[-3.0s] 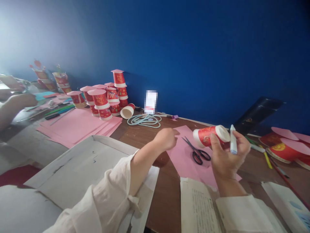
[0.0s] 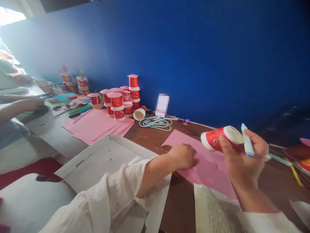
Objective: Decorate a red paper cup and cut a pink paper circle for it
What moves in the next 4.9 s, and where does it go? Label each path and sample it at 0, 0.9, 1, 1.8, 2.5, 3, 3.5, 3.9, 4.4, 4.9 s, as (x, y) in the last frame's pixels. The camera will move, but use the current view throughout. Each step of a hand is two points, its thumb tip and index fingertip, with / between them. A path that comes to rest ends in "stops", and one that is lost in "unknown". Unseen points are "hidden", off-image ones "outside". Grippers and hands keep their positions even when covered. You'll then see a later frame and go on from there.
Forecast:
red paper cup with white base: (221, 139) (179, 134) (178, 133) (179, 136) stops
white marker with light blue end: (247, 140) (188, 129) (188, 129) (208, 135) (208, 135) stops
left hand: (198, 160)/(195, 153) (184, 135)/(180, 123) (184, 134)/(180, 124) (185, 135)/(181, 124) (185, 134)/(181, 123) (184, 132)/(186, 127) (183, 135)/(185, 128) stops
right hand: (220, 138)/(244, 130) (177, 135)/(186, 124) (175, 135)/(186, 124) (200, 134)/(205, 128) (200, 134)/(205, 128) (204, 133)/(205, 130) stops

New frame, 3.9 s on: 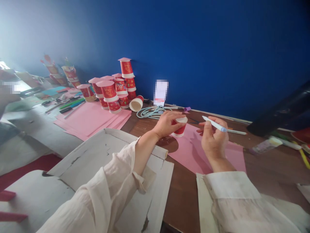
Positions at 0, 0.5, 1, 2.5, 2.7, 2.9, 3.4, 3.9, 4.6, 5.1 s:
white marker with light blue end: (215, 124) (215, 124) (214, 125) (177, 133) (178, 134) (178, 134) (179, 133) (182, 133) (192, 133) (200, 132)
right hand: (207, 121)/(208, 118) (207, 120)/(208, 118) (206, 121)/(208, 118) (173, 133)/(171, 131) (172, 133)/(171, 131) (172, 133)/(171, 131) (173, 132)/(173, 132) (175, 133)/(175, 133) (184, 132)/(186, 141) (191, 132)/(191, 138)

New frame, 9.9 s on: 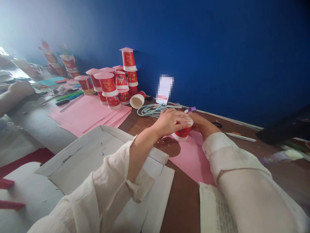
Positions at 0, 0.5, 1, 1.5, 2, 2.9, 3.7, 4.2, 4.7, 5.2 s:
red paper cup with white base: (182, 131) (183, 130) (183, 129) (182, 131) (183, 127) (182, 129) (180, 131) (183, 131) (162, 112) hidden
white marker with light blue end: hidden hidden hidden (216, 128) (180, 137) (180, 141) (217, 148) (217, 148) (216, 147) (215, 147)
left hand: (190, 125)/(191, 122) (190, 125)/(191, 122) (190, 125)/(191, 122) (190, 124)/(192, 123) (191, 125)/(192, 122) (191, 125)/(192, 122) (191, 124)/(192, 122) (189, 128)/(190, 122) (166, 111)/(168, 106) (163, 110)/(165, 105)

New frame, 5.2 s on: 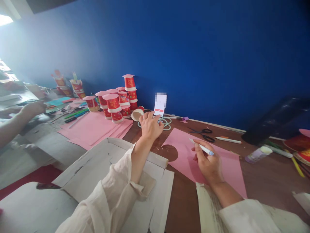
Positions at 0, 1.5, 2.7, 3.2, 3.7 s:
white marker with light blue end: (203, 148) hidden hidden hidden (274, 183)
black-handled scissors: (203, 134) (203, 134) hidden (203, 136) (229, 130)
pink paper sheet with round cutout: (204, 161) (204, 158) (174, 115) (176, 115) (182, 118)
left hand: (160, 121)/(161, 117) (174, 133)/(174, 131) (157, 117)/(154, 118) (159, 118)/(156, 119) (165, 118)/(162, 119)

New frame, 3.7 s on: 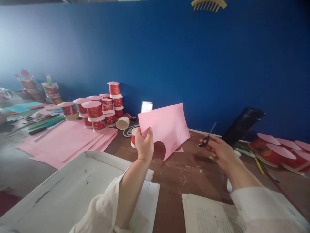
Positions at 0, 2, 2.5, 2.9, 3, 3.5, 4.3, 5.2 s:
black-handled scissors: (208, 137) hidden (220, 151) (214, 160) (213, 160) (204, 172) (202, 168) (197, 166)
pink paper sheet with round cutout: (165, 128) (220, 149) (189, 144) (181, 143) (180, 142) (178, 140) (180, 153) (175, 151)
left hand: (150, 127)/(148, 128) (170, 140)/(175, 147) (174, 146)/(170, 144) (169, 137)/(167, 136) (169, 137)/(166, 136) (165, 135)/(161, 134) (172, 143)/(169, 138) (172, 143)/(170, 141)

